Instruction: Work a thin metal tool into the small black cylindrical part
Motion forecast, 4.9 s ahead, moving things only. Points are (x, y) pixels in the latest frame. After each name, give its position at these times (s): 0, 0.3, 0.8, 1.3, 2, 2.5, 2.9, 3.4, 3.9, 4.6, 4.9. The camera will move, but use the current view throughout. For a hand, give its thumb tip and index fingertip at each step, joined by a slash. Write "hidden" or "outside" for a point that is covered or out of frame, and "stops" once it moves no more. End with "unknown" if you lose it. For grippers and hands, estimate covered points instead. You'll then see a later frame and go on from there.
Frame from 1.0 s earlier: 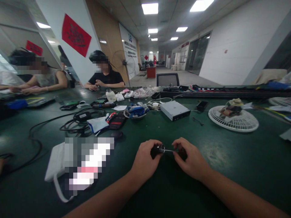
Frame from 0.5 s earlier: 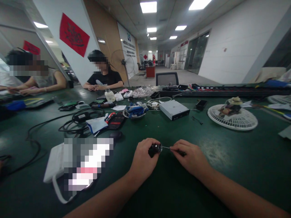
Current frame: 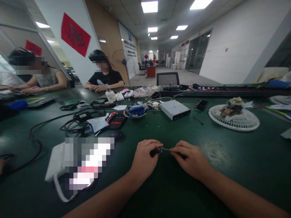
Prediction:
small black cylindrical part with metal rim: (157, 151) (157, 151) (153, 143) (156, 145) (162, 154) (163, 155) (164, 155) (164, 157) (155, 150) (157, 151) (158, 152)
thin screwdriver with dark handle: (176, 153) (175, 156) (173, 164) (177, 155) (185, 150) (185, 150) (184, 151) (179, 150) (174, 152) (175, 156) (176, 156)
small round metal cap: hidden (171, 164) hidden hidden hidden hidden hidden hidden hidden hidden (166, 159)
left hand: (157, 153)/(164, 147) (158, 153)/(164, 147) (154, 145)/(155, 135) (158, 149)/(156, 137) (161, 158)/(164, 152) (165, 160)/(168, 151) (165, 161)/(168, 151) (163, 159)/(169, 153) (155, 153)/(155, 146) (154, 155)/(159, 150) (156, 155)/(160, 150)
right hand: (174, 153)/(169, 152) (174, 156)/(168, 155) (169, 172)/(177, 169) (174, 160)/(182, 163) (174, 156)/(185, 157) (174, 154)/(187, 158) (173, 154)/(185, 160) (172, 156)/(178, 156) (174, 154)/(173, 154) (174, 159)/(174, 160) (175, 158)/(174, 158)

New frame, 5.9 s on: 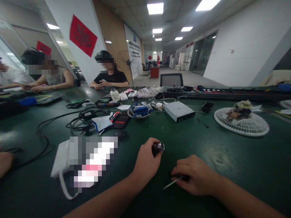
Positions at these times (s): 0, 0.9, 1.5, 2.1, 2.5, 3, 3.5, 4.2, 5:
small black cylindrical part with metal rim: (159, 148) (170, 161) (167, 151) (161, 152) (160, 151) (162, 152) (162, 153) (163, 153) (166, 156)
thin screwdriver with dark handle: (179, 179) (181, 156) (184, 152) (180, 157) (179, 159) (181, 156) (180, 159) (178, 155) (183, 158)
left hand: (160, 151)/(161, 145) (170, 163)/(178, 157) (166, 156)/(169, 148) (160, 154)/(166, 149) (159, 154)/(166, 148) (160, 154)/(167, 149) (160, 155)/(167, 151) (160, 155)/(168, 150) (166, 159)/(172, 153)
right hand: (177, 181)/(172, 178) (176, 162)/(175, 157) (178, 154)/(175, 148) (179, 159)/(173, 157) (179, 159)/(173, 157) (180, 157)/(175, 156) (179, 158)/(175, 158) (177, 159)/(176, 158) (176, 160)/(173, 158)

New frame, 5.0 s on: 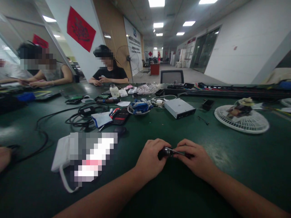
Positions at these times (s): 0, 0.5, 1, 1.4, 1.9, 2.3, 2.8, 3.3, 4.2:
small black cylindrical part with metal rim: (165, 152) (169, 158) (170, 156) (170, 155) (164, 144) (161, 148) (161, 147) (162, 150) (159, 144)
thin screwdriver with dark handle: (183, 154) (183, 154) (185, 149) (186, 153) (183, 148) (179, 152) stops
left hand: (165, 155)/(171, 150) (172, 160)/(177, 155) (172, 162)/(177, 153) (173, 162)/(178, 153) (164, 150)/(169, 141) (161, 151)/(167, 145) (161, 151)/(166, 145) (161, 151)/(168, 149) (160, 147)/(162, 140)
right hand: (175, 156)/(173, 154) (176, 158)/(177, 158) (176, 155)/(178, 154) (177, 155)/(175, 156) (179, 149)/(177, 147) (178, 154)/(174, 152) (178, 153)/(175, 151) (177, 155)/(174, 154) (176, 156)/(178, 157)

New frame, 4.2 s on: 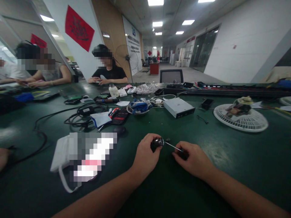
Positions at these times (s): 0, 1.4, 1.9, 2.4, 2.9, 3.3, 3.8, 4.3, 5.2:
small black cylindrical part with metal rim: (158, 143) (161, 145) (168, 154) (166, 150) (169, 157) (159, 143) (161, 147) stops
thin screwdriver with dark handle: (178, 150) (177, 155) (179, 152) (185, 147) (182, 149) (180, 146) (179, 150) stops
small round metal cap: (168, 140) hidden hidden (174, 148) hidden hidden hidden hidden hidden
left hand: (158, 146)/(161, 140) (159, 149)/(164, 142) (166, 159)/(173, 151) (167, 155)/(173, 147) (171, 161)/(177, 154) (161, 147)/(163, 141) (161, 150)/(166, 145) stops
right hand: (175, 155)/(177, 156) (182, 153)/(166, 139) (176, 152)/(170, 144) (177, 150)/(173, 147) (176, 154)/(177, 153) (179, 148)/(175, 146) (179, 152)/(174, 150) stops

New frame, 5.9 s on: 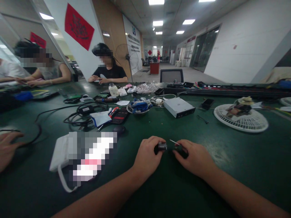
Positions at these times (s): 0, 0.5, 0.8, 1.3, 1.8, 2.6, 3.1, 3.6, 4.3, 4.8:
small black cylindrical part with metal rim: (161, 147) (161, 147) (165, 151) (169, 157) (166, 152) (162, 147) stops
thin screwdriver with dark handle: (180, 147) (181, 150) (183, 154) (183, 153) (183, 149) (180, 149) (180, 152) (179, 150) (177, 147) (182, 150)
left hand: (161, 150)/(166, 144) (162, 151)/(166, 145) (166, 155)/(170, 149) (170, 160)/(177, 155) (169, 158)/(173, 149) (162, 151)/(167, 145) (161, 151)/(168, 145) (161, 150)/(168, 145) (161, 150)/(166, 144) (163, 151)/(167, 145)
right hand: (176, 152)/(175, 148) (176, 151)/(175, 150) (176, 154)/(172, 152) (176, 156)/(176, 154) (178, 152)/(176, 148) (179, 151)/(175, 150) (179, 153)/(175, 152) (179, 152)/(175, 151) (176, 150)/(173, 145) (177, 151)/(177, 149)

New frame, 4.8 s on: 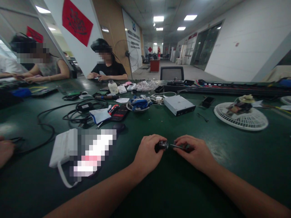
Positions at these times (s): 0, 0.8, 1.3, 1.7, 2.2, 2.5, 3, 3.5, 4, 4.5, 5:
small black cylindrical part with metal rim: (162, 145) (167, 151) (169, 156) (165, 148) (160, 145) (161, 146) (162, 146) (162, 147) (162, 147) (164, 148) (161, 142)
thin screwdriver with dark handle: (182, 147) (184, 150) (183, 151) (182, 146) (179, 147) (180, 147) (180, 148) (179, 148) (179, 148) (180, 148) (179, 157)
left hand: (163, 149)/(167, 143) (170, 156)/(174, 150) (171, 158)/(178, 153) (167, 152)/(171, 145) (161, 148)/(165, 143) (161, 148)/(166, 144) (161, 148)/(168, 143) (162, 148)/(169, 142) (162, 148)/(170, 141) (162, 149)/(171, 142) (161, 146)/(166, 139)
right hand: (177, 149)/(176, 146) (176, 152)/(174, 151) (176, 153)/(179, 153) (178, 148)/(175, 144) (179, 150)/(174, 148) (179, 149)/(175, 148) (179, 150)/(175, 149) (179, 150)/(176, 149) (179, 150)/(176, 150) (178, 151)/(175, 150) (173, 159)/(170, 152)

